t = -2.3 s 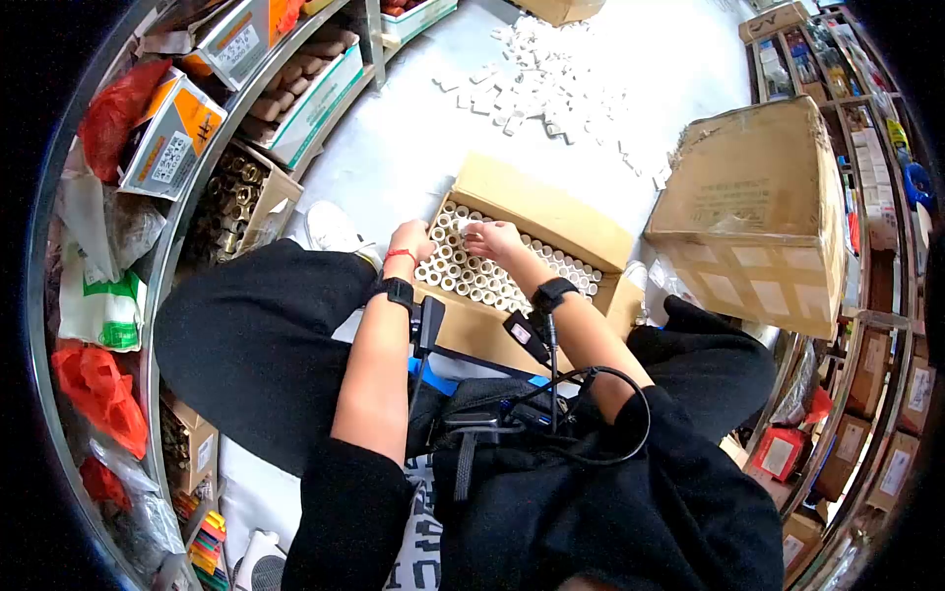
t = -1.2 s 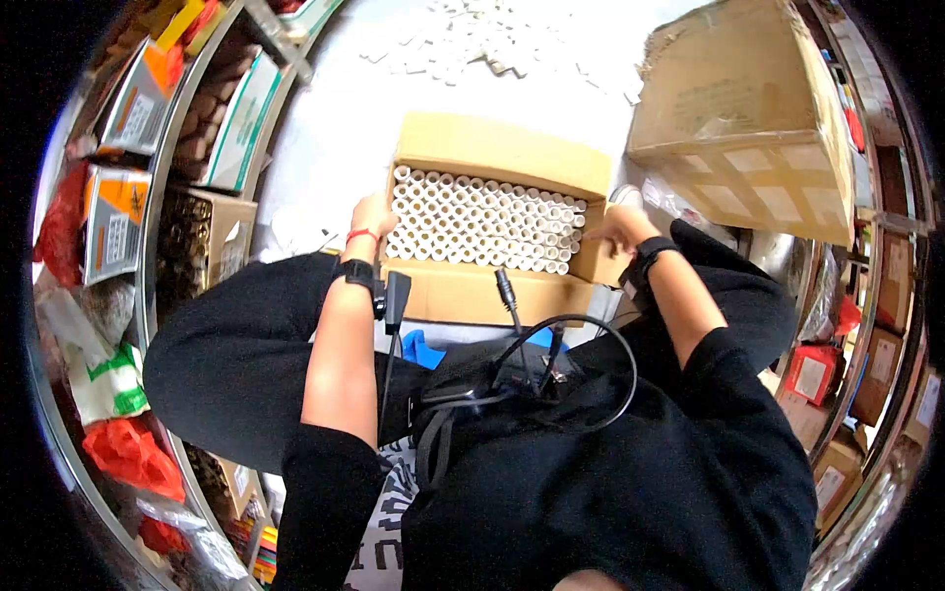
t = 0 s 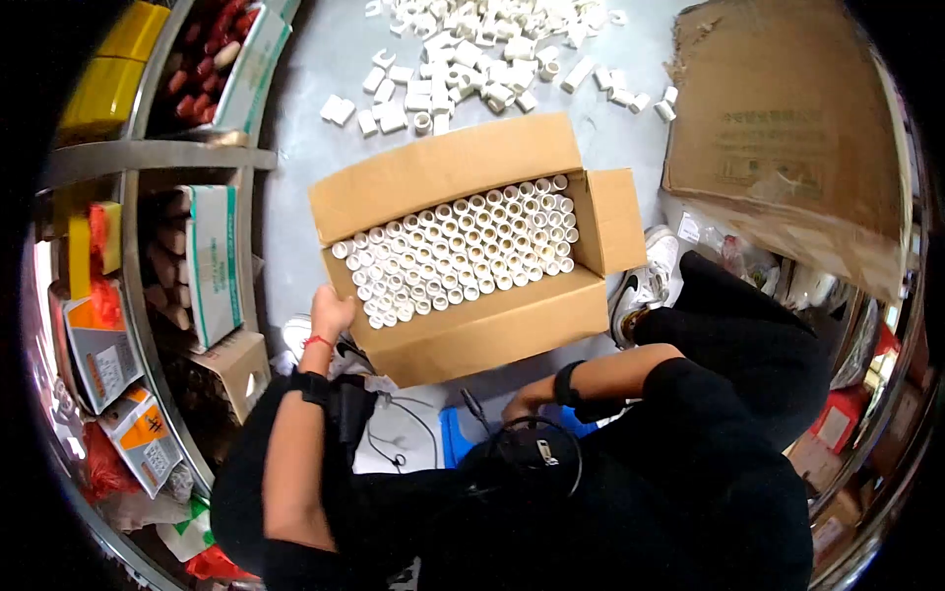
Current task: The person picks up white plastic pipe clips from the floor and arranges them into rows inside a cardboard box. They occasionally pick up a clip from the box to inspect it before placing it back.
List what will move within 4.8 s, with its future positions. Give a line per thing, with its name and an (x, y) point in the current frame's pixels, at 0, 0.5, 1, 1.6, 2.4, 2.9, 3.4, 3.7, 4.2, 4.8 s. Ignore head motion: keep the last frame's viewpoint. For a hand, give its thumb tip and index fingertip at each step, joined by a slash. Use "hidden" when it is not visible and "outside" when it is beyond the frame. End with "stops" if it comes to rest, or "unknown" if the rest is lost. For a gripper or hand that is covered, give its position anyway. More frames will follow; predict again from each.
open cardboard box of white clips: (465, 248) (464, 248) (460, 253) (440, 262) stops
blue plastic stool: (509, 428) (469, 398) (481, 372) stops
white plastic pipe clip: hidden hidden hidden hidden (370, 186) (346, 266) hidden hidden hidden hidden
white plastic pipe clip: hidden hidden hidden hidden hidden hidden (401, 135) (420, 126) (329, 279) (357, 277)
left hand: (352, 294)/(347, 294) (353, 296)/(349, 296) (350, 285)/(341, 285) (140, 357)/(162, 289) (150, 280)/(167, 236) (142, 316)/(147, 279) (138, 300)/(146, 265) (142, 290)/(151, 256) (139, 285)/(152, 251) (134, 291)/(147, 253)
right hand: (513, 435)/(523, 431) (488, 408)/(501, 408) (480, 337)/(491, 343) (556, 159)/(558, 149) (385, 199)/(389, 180) (336, 262)/(358, 279) (397, 148)/(400, 132) (416, 144)/(423, 119) (339, 282)/(336, 274) (362, 272)/(347, 261)

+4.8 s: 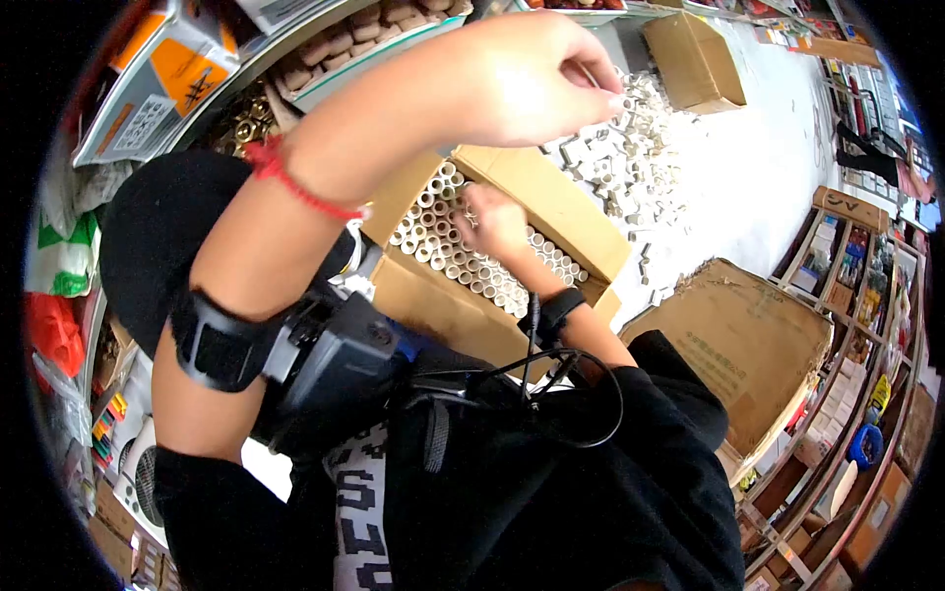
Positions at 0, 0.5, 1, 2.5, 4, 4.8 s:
white plastic pipe clip: hidden (567, 179) (519, 155) hidden hidden hidden
white plastic pipe clip: hidden hidden hidden hidden (593, 184) (404, 249)
left hand: (611, 107)/(604, 93) (607, 107)/(605, 94) (646, 104)/(628, 101) (612, 113)/(613, 100) (604, 92)/(605, 78) (606, 100)/(596, 87)
right hand: (469, 213)/(470, 195) (555, 177)/(569, 190) (512, 170)/(520, 151) (575, 170)/(595, 175) (586, 186)/(609, 175) (418, 270)/(404, 252)

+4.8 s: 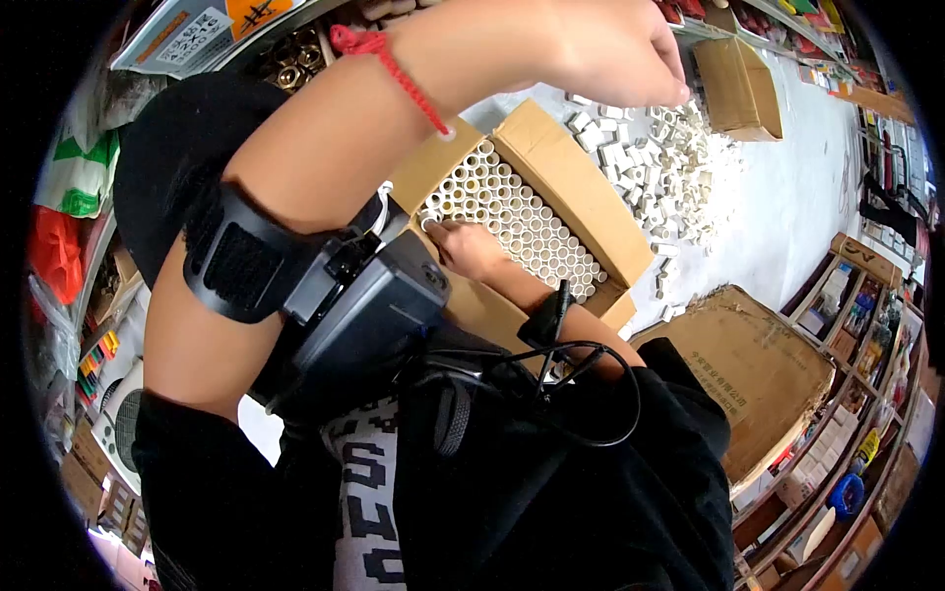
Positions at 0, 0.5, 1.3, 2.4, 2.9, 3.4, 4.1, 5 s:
white plastic pipe clip: hidden hidden (577, 142) (497, 184) (478, 194) hidden hidden hidden
left hand: (686, 94)/(670, 84) (701, 85)/(672, 80) (633, 72)/(626, 65) (662, 96)/(658, 86) (675, 109)/(675, 102) (659, 94)/(662, 84) (643, 78)/(636, 72) (712, 108)/(693, 104)
right hand: (443, 245)/(431, 225) (526, 180)/(527, 172) (576, 151)/(593, 133) (486, 192)/(506, 175) (475, 205)/(481, 184) (579, 133)/(596, 122) (568, 120)/(578, 116) (466, 197)/(460, 201)

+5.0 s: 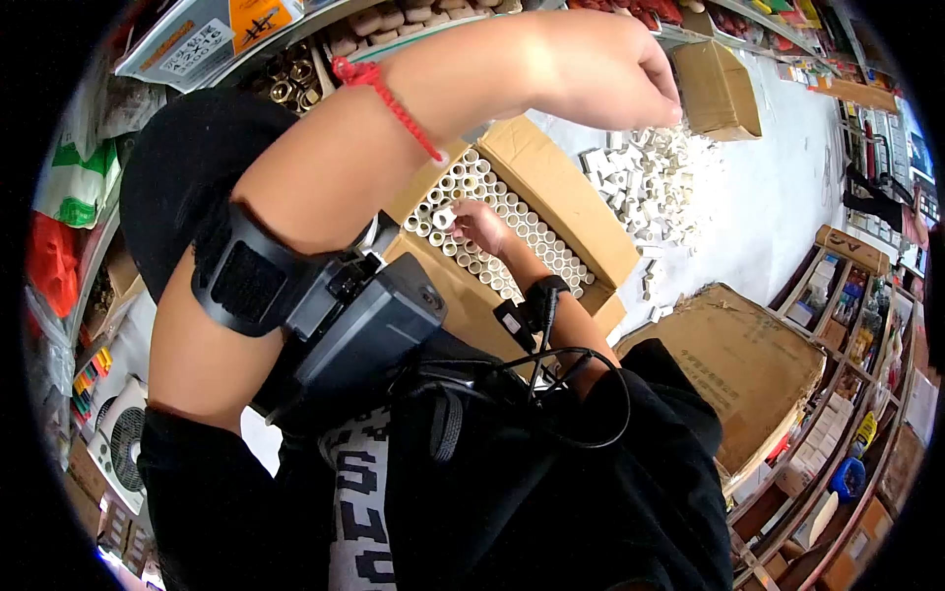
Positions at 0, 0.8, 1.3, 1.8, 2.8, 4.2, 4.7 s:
left hand: (683, 111)/(668, 108) (680, 112)/(665, 103) (685, 119)/(670, 109) (683, 117)/(669, 107) (689, 116)/(669, 107) (633, 89)/(631, 82) (614, 95)/(611, 85)
right hand: (454, 207)/(448, 211) (453, 221)/(457, 214) (448, 226)/(451, 220) (453, 223)/(454, 218) (456, 223)/(455, 212) (587, 154)/(596, 156) (579, 139)/(580, 145)

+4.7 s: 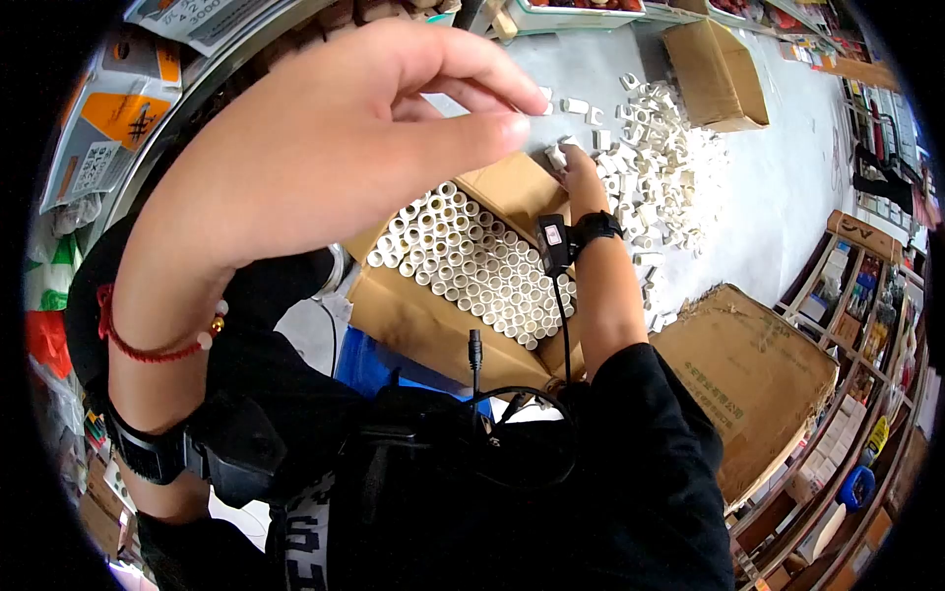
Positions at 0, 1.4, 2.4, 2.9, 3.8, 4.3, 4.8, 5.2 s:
white plastic pipe clip: (560, 154) hidden (404, 251) hidden hidden hidden hidden hidden
white plastic pipe clip: hidden hidden hidden hidden hidden (596, 207) (605, 190) (590, 189)
left hand: (518, 134)/(533, 107) (574, 223)/(583, 166) (416, 250)/(485, 176) (366, 268)/(454, 171) (371, 265)/(449, 160) (441, 232)/(496, 148) (520, 186)/(557, 143) (608, 211)/(625, 164)
right hand: (561, 143)/(564, 149) (459, 266)/(453, 255) (401, 287)/(409, 284) (386, 290)/(388, 282) (406, 279)/(402, 259) (585, 212)/(601, 201) (594, 190)/(609, 187) (606, 182)/(592, 182)

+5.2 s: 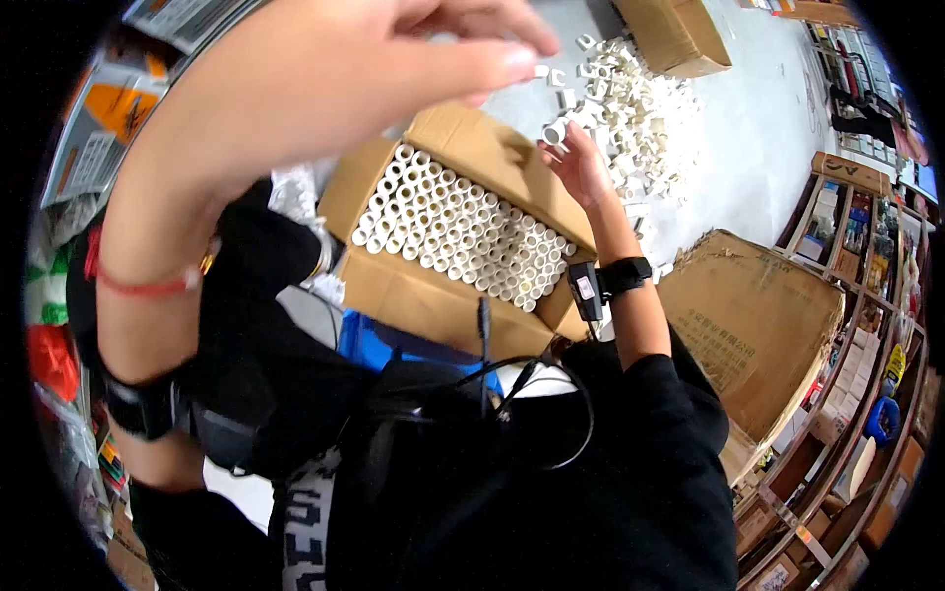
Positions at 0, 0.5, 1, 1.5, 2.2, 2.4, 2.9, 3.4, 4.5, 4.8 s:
white plastic pipe clip: (555, 134) (413, 226) hidden hidden hidden hidden hidden hidden hidden hidden
white plastic pipe clip: hidden hidden hidden hidden (493, 92) (472, 124) (409, 237) (419, 236) hidden hidden
white plastic pipe clip: hidden hidden hidden hidden hidden hidden hidden hidden (505, 82) (443, 208)
left hand: (518, 60)/(540, 43) (539, 49)/(538, 41) (503, 56)/(510, 40) (492, 54)/(525, 28) (326, 25)/(358, 11) (317, 31)/(354, 29) (356, 4)/(396, 8) (361, 13)/(427, 8) outside/(470, 2) (509, 4)/(520, 11)
right hand: (569, 125)/(557, 128) (408, 238)/(419, 220) (397, 259)/(405, 243) (426, 205)/(432, 200) (496, 72)/(496, 76) (467, 65)/(468, 66) (414, 250)/(410, 236) (421, 239)/(417, 226) (513, 82)/(504, 82) (451, 204)/(451, 198)

